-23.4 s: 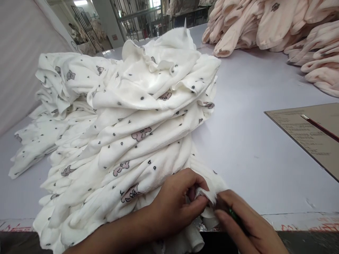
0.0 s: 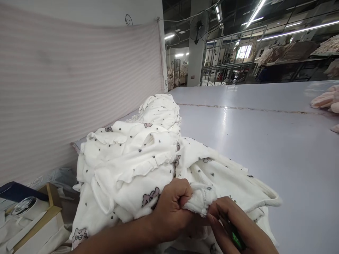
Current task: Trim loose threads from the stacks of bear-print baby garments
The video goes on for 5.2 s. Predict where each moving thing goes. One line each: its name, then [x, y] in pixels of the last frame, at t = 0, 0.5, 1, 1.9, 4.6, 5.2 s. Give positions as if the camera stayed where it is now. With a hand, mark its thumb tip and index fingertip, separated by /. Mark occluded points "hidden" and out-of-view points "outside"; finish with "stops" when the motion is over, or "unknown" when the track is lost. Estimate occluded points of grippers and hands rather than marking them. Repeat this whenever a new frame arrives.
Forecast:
green-handled thread snips: hidden hidden hidden [255, 225] [221, 223] hidden
white bear-print baby garment: [220, 182] [218, 181] [211, 180] [157, 183] hidden hidden
white bear-print baby garment: hidden hidden hidden [216, 180] [201, 173] [202, 174]
left hand: [200, 207]/[179, 206] [206, 212]/[181, 206] [177, 197]/[184, 199] [145, 155]/[142, 159] [187, 201]/[196, 192] [200, 205]/[202, 204]

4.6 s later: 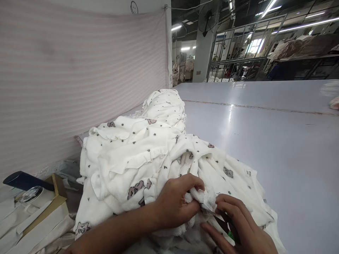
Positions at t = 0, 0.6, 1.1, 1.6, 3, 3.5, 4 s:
green-handled thread snips: [228, 228] hidden hidden [253, 218] hidden hidden hidden
white bear-print baby garment: hidden hidden hidden hidden [217, 183] [213, 188] [214, 189]
left hand: [192, 202]/[203, 194] [206, 208]/[209, 206] [203, 208]/[211, 207] [212, 227]/[203, 217] [224, 247]/[227, 233] [198, 202]/[191, 207] [203, 214]/[212, 212]

